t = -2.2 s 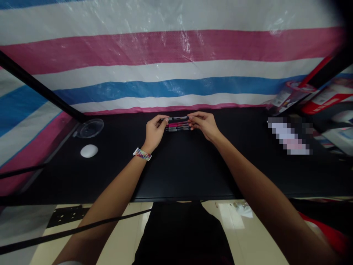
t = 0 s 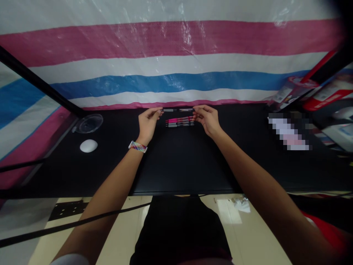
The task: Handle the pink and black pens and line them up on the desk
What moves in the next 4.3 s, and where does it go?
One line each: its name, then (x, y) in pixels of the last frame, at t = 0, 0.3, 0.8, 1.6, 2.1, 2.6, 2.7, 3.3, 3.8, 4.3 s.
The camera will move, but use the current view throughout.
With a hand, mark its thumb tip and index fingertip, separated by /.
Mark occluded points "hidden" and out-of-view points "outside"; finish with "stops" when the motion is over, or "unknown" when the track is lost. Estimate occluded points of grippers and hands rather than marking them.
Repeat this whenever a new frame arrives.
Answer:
left hand: (160, 111)/(162, 109) (162, 112)/(162, 109) (160, 111)/(161, 109) (164, 113)/(164, 110) (167, 113)/(166, 120) (167, 111)/(166, 106) (168, 113)/(165, 105) (165, 112)/(167, 119) (166, 111)/(165, 109) (168, 113)/(166, 111)

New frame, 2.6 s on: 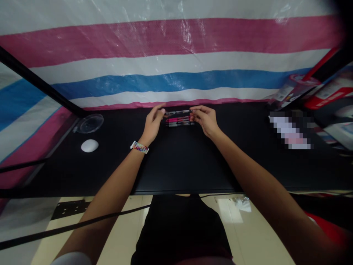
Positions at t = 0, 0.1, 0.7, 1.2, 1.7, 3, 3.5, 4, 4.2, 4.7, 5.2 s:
left hand: (167, 110)/(167, 105) (168, 112)/(166, 104) (165, 111)/(167, 119) (166, 110)/(165, 109) (168, 113)/(166, 110) (169, 112)/(167, 111) (168, 112)/(166, 110) (170, 113)/(167, 111) (170, 113)/(167, 111) (168, 113)/(167, 110) (167, 116)/(172, 114)
right hand: (191, 110)/(191, 110) (191, 111)/(191, 110) (191, 112)/(191, 112) (191, 109)/(190, 108) (194, 110)/(189, 106) (196, 109)/(190, 102) (198, 106)/(189, 103) (199, 106)/(192, 102) (196, 107)/(191, 103) (190, 110)/(188, 108) (194, 114)/(188, 112)

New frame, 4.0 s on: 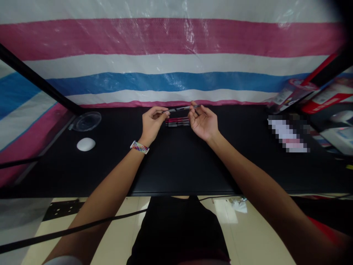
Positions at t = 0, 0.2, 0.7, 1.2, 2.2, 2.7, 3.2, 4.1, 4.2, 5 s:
black pen: (176, 110) (177, 110) (178, 110) (181, 115) (182, 117) stops
left hand: (170, 112)/(168, 111) (170, 113)/(167, 111) (168, 113)/(167, 110) (166, 116)/(172, 114) (166, 116)/(171, 115) (166, 116)/(170, 117) (165, 115)/(168, 116) (163, 107)/(171, 107) (163, 108)/(171, 108) (168, 109)/(172, 110)
right hand: (199, 106)/(192, 102) (197, 108)/(191, 103) (190, 110)/(189, 109) (194, 115)/(188, 112) (166, 190)/(169, 201) unknown

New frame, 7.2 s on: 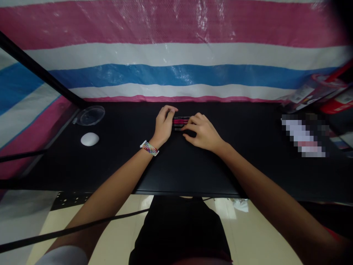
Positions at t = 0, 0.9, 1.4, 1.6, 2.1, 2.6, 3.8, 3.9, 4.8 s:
black pen: (186, 129) (190, 124) (189, 117) (188, 112) (189, 114) (189, 111) (189, 107) stops
left hand: (174, 107)/(177, 112) (181, 111)/(184, 117) (186, 117)/(187, 116) (181, 112)/(182, 111) (180, 112)/(180, 117) (178, 107)/(178, 115) (171, 108)/(172, 106) stops
right hand: (185, 134)/(182, 132) (188, 128)/(182, 125) (198, 113)/(195, 116) (202, 111)/(199, 113) (200, 111)/(199, 111) (202, 110)/(200, 109) (207, 109)/(206, 106) stops

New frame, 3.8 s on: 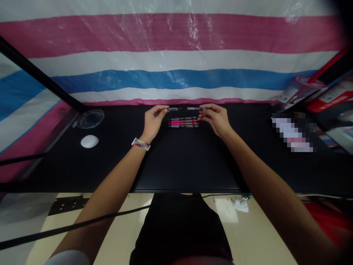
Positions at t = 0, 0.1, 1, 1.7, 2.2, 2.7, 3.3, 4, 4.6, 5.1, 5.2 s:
left hand: (167, 110)/(169, 108) (167, 110)/(168, 108) (168, 110)/(168, 109) (172, 114)/(170, 109) (169, 110)/(164, 95) (173, 113)/(167, 99) (171, 112)/(171, 109) (174, 113)/(173, 109) stops
right hand: (201, 110)/(201, 107) (202, 110)/(202, 107) (203, 111)/(202, 108) (196, 114)/(195, 110) (195, 114)/(194, 111) (195, 115)/(194, 111) (201, 109)/(190, 107) (202, 108)/(192, 106) (201, 107)/(193, 106) (203, 106)/(194, 104) (204, 105)/(194, 103)

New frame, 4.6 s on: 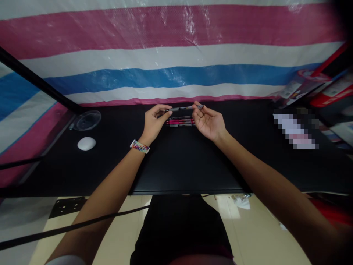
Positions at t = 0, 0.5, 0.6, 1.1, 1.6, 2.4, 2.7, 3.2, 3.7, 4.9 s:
left hand: (172, 112)/(172, 109) (172, 112)/(172, 109) (173, 113)/(172, 109) (173, 112)/(175, 115) (174, 114)/(176, 114) (172, 110)/(172, 119) (171, 108)/(168, 123) (176, 115)/(175, 113) (172, 112)/(174, 109) (172, 107)/(174, 104)
right hand: (199, 105)/(191, 104) (202, 104)/(193, 103) (202, 103)/(192, 102) (196, 105)/(192, 105) (197, 104)/(194, 106) (196, 105)/(193, 106) (196, 109)/(193, 107) (196, 106)/(193, 108) (195, 112)/(190, 110) (196, 103)/(190, 101)

